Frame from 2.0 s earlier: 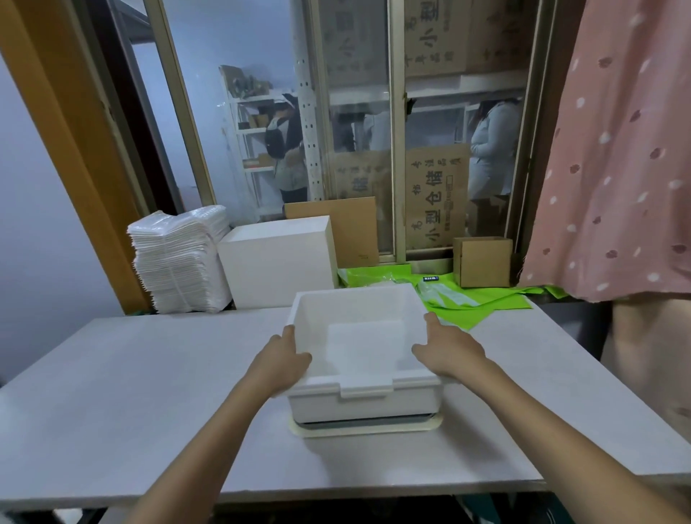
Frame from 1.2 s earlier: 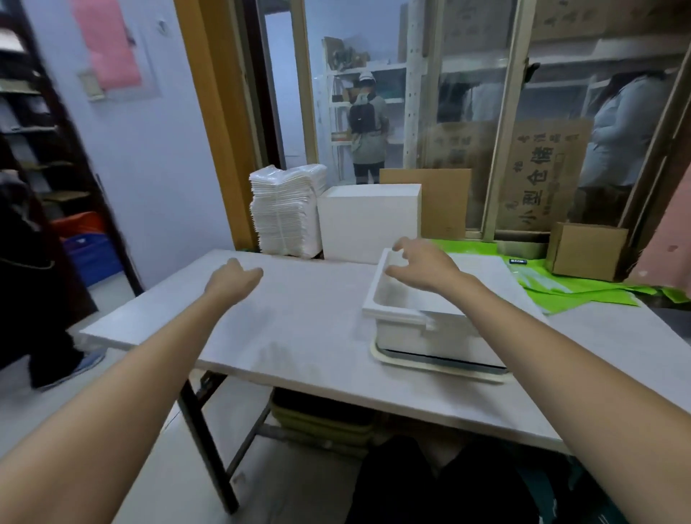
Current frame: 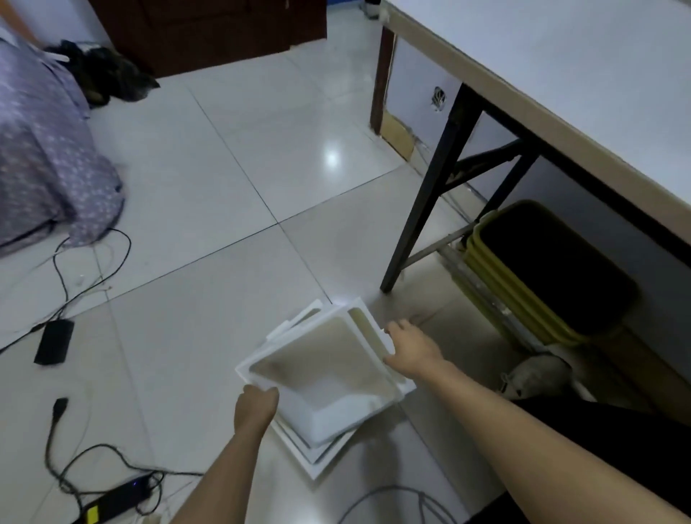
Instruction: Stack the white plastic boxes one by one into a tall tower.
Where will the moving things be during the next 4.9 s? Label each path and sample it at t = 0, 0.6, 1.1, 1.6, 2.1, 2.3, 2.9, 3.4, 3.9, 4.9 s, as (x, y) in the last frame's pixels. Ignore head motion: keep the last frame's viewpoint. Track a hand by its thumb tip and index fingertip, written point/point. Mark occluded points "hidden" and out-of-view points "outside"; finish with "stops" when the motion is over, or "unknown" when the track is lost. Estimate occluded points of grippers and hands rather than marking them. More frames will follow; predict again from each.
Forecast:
white plastic box: (322, 375) (314, 372) (322, 370) (345, 327) (324, 184) (382, 53) hidden hidden hidden hidden
left hand: (273, 389)/(258, 396) (273, 406)/(276, 397) (280, 394)/(275, 386) (278, 320)/(271, 315) (194, 129)/(193, 125) outside unknown
right hand: (383, 354)/(387, 330) (368, 371)/(368, 338) (380, 367)/(377, 340) (418, 309)/(411, 273) (441, 167)/(440, 116) (568, 9)/outside unknown

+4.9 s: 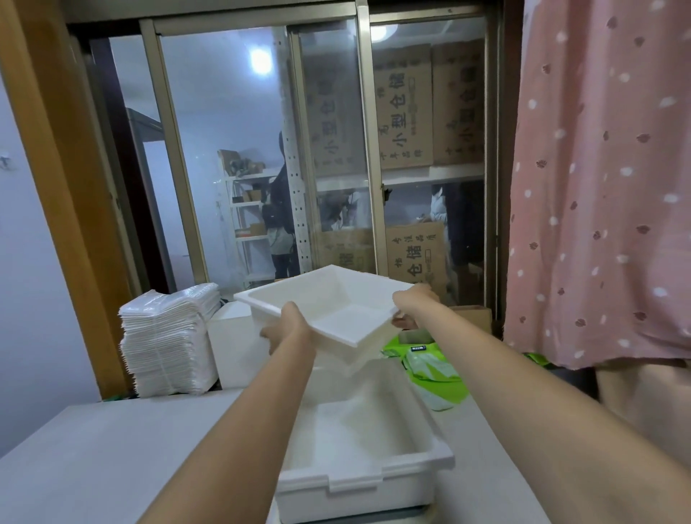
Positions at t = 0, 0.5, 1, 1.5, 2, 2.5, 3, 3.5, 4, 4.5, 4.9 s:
white plastic box: (333, 313) (329, 326) (324, 320) (336, 314) (323, 314) (348, 321) (346, 360) (345, 389) (350, 400) (350, 418) (353, 418)
left hand: (296, 311)/(278, 325) (258, 320)/(250, 320) (231, 296)/(246, 315) (289, 306)/(287, 328) (275, 306)/(286, 318) (283, 301)/(280, 323) (278, 343)/(273, 354) (279, 369)/(276, 383) (272, 380)/(279, 390) (276, 408)/(280, 399) (277, 403)/(283, 402)

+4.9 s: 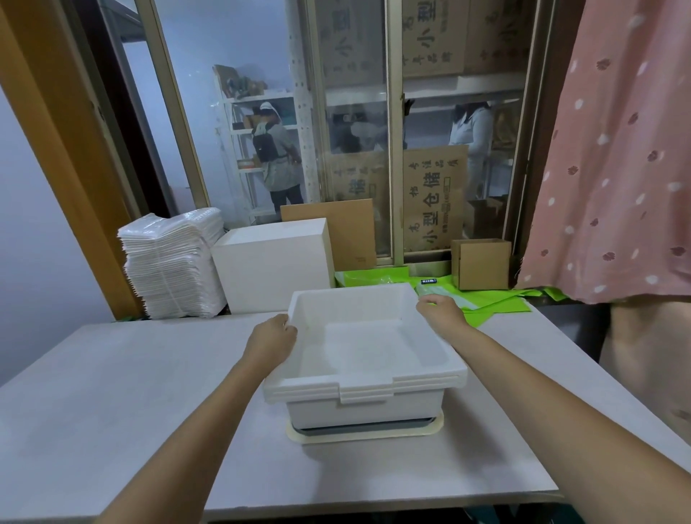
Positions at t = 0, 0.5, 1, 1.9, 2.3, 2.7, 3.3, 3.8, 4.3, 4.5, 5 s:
white plastic box: (362, 344) (361, 341) (358, 340) (360, 346) (361, 341) (359, 335) (348, 327) stops
left hand: (286, 326)/(292, 325) (292, 319)/(286, 325) (304, 339)/(285, 329) (299, 328)/(292, 301) (290, 330)/(287, 315) (289, 334)/(283, 321) (51, 367)/(38, 363) outside outside outside outside
right hand: (418, 306)/(417, 301) (429, 310)/(422, 306) (423, 334)/(434, 328) (413, 318)/(414, 295) (416, 323)/(421, 305) (417, 327)/(425, 306) (255, 331)/(267, 295) outside outside outside outside

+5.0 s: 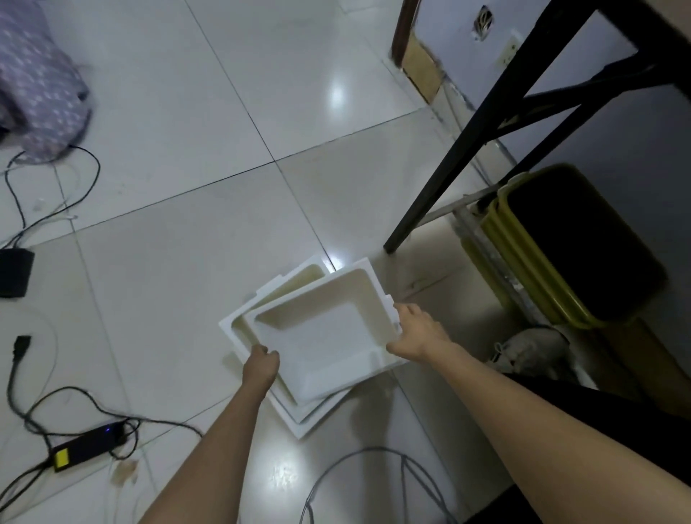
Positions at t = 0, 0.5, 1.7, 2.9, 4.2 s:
white plastic box: (322, 330) (321, 328) (364, 310) hidden hidden
left hand: (273, 355)/(266, 353) (269, 367)/(274, 361) (285, 289)/(274, 293) unknown
right hand: (387, 347)/(394, 309) (385, 340)/(391, 300) (436, 302)/(437, 277) unknown

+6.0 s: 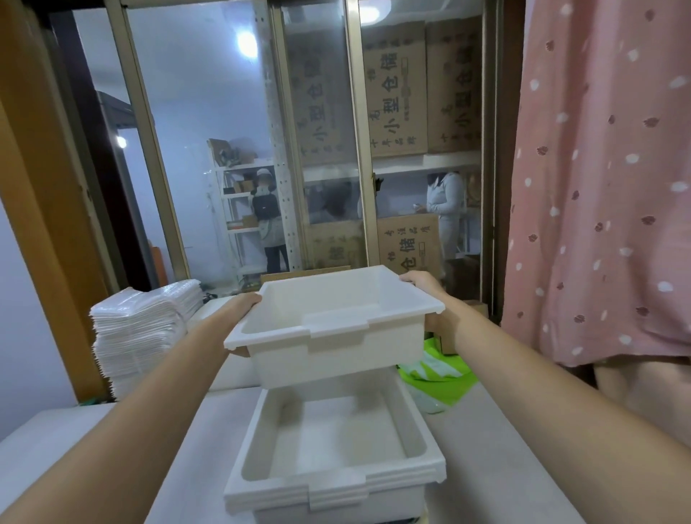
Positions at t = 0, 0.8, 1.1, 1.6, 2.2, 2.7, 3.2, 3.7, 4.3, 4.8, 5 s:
white plastic box: hidden (328, 395) (331, 400) (334, 415) (335, 419) (335, 416) (334, 416) (338, 421) (337, 407) (335, 419) (333, 417)

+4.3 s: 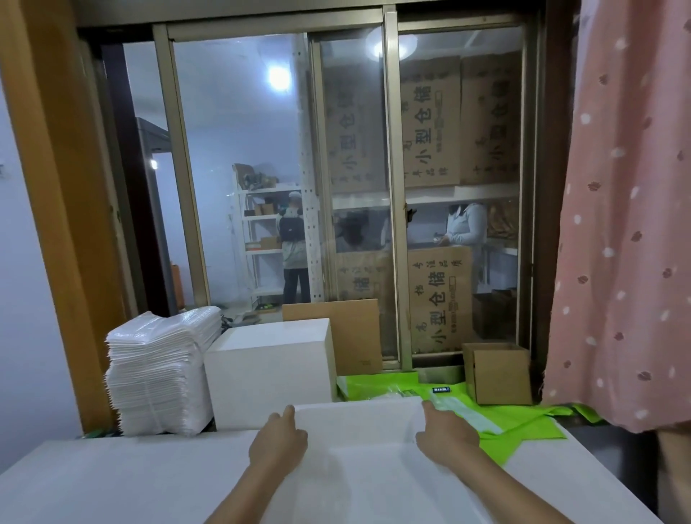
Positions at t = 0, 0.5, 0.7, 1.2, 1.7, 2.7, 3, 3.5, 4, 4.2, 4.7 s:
white plastic box: (367, 470) (370, 491) (368, 489) (368, 491) (363, 501) hidden hidden hidden hidden hidden hidden
left hand: (296, 428)/(293, 412) (301, 473)/(284, 445) (297, 476)/(283, 453) (302, 463)/(283, 447) (183, 456)/(169, 442) unknown
right hand: (425, 430)/(424, 398) (440, 484)/(443, 435) (444, 486)/(445, 435) (441, 483)/(446, 439) (326, 491)/(339, 429) unknown

